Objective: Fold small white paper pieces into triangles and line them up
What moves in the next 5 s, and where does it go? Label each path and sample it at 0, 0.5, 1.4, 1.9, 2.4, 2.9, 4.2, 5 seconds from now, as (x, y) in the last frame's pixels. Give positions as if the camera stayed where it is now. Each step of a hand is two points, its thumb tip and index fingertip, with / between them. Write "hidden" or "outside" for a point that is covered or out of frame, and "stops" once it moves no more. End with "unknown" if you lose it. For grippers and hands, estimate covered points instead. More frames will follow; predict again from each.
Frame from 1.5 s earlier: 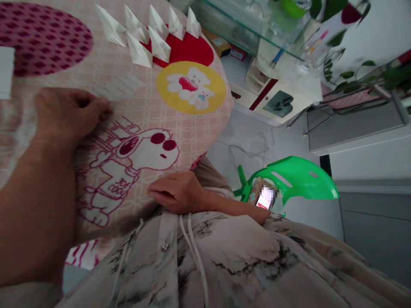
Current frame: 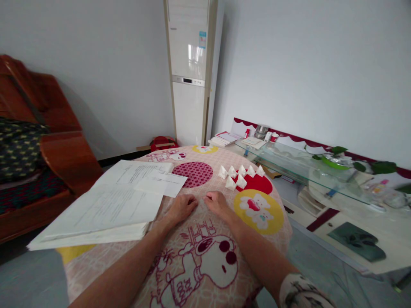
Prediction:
small white paper sheet: (169, 183) (169, 183) (169, 183) (170, 183) (191, 188) (196, 191) (199, 202) (199, 203)
left hand: (197, 202)/(195, 209) (197, 203)/(195, 210) (196, 204)/(196, 210) (178, 198)/(183, 186) (193, 202)/(197, 199) (194, 202)/(200, 203) (187, 201)/(178, 209) (184, 201)/(179, 209)
right hand: (206, 198)/(208, 205) (205, 199)/(209, 206) (206, 199)/(212, 205) (206, 199)/(213, 205) (214, 197)/(210, 189) (215, 200)/(208, 198) (211, 197)/(214, 202) (212, 200)/(213, 205)

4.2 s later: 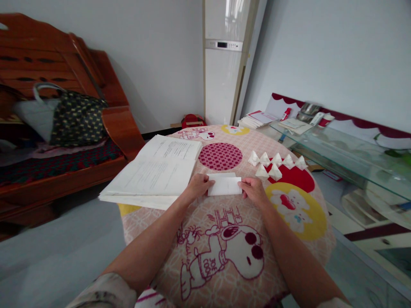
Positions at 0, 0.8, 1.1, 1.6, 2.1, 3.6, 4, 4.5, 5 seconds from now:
right hand: (238, 183)/(241, 189) (238, 186)/(239, 191) (239, 186)/(238, 191) (238, 186)/(239, 191) (239, 186)/(239, 191) (238, 188)/(236, 181) (237, 186)/(235, 184) stops

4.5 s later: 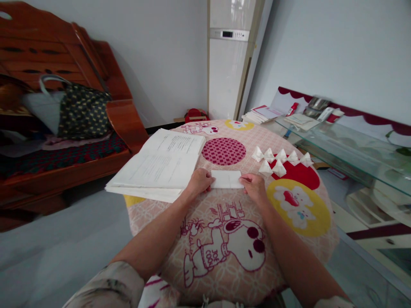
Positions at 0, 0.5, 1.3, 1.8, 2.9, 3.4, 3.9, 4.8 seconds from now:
left hand: (213, 180)/(212, 185) (213, 179)/(211, 185) (213, 179)/(212, 185) (213, 178)/(212, 185) (213, 178)/(220, 180) (217, 185)/(227, 186) unknown
right hand: (240, 180)/(238, 181) (240, 181)/(237, 180) (240, 181)/(237, 179) (240, 181)/(237, 178) (240, 181)/(236, 179) (242, 181)/(239, 179) (231, 183)/(226, 181) (247, 189)/(243, 189)

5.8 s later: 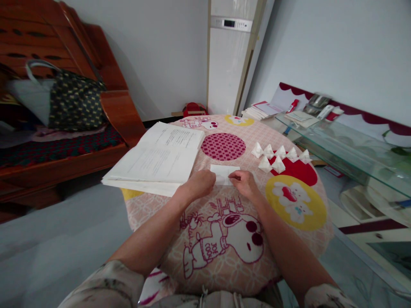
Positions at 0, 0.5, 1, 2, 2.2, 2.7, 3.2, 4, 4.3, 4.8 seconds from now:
left hand: (210, 185)/(212, 183) (216, 169)/(218, 171) unknown
right hand: (232, 180)/(227, 179) (230, 181)/(227, 181) (224, 184)/(222, 186) (240, 185)/(233, 187) (241, 185)/(233, 188) (237, 185)/(229, 176) (233, 180)/(231, 168) (232, 178)/(231, 166) (232, 178)/(230, 175) (232, 177)/(228, 176)

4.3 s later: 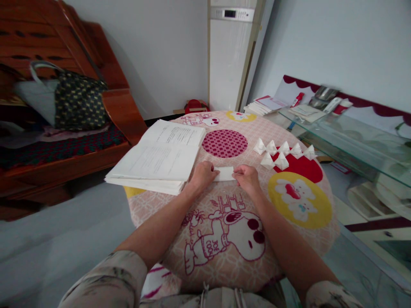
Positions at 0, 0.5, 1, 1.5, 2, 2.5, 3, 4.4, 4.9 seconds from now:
left hand: (216, 171)/(213, 173) (216, 170)/(214, 174) (217, 170)/(214, 173) (217, 170)/(214, 174) (217, 169)/(213, 173) (217, 169)/(213, 171) (215, 169)/(215, 165) (218, 182)/(229, 182) (218, 183)/(229, 183)

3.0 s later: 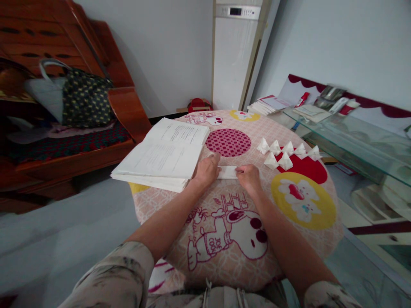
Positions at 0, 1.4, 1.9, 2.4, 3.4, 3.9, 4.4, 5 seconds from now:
small white paper sheet: (227, 173) (230, 172) (230, 172) (226, 173) (230, 171) (227, 175) (231, 175) (236, 173)
left hand: (218, 168)/(219, 164) (220, 181)/(232, 182) (221, 181)/(232, 182) (215, 184)/(219, 186) (226, 171)/(227, 173) (225, 169)/(222, 172) (225, 167)/(222, 170) (221, 171)/(222, 170)
right hand: (238, 173)/(233, 171) (239, 178)/(235, 178) (239, 171)/(232, 168) (237, 178)/(229, 179) (233, 173)/(229, 174) (240, 170)/(239, 173) (238, 169)/(239, 174) (243, 166)/(244, 169)

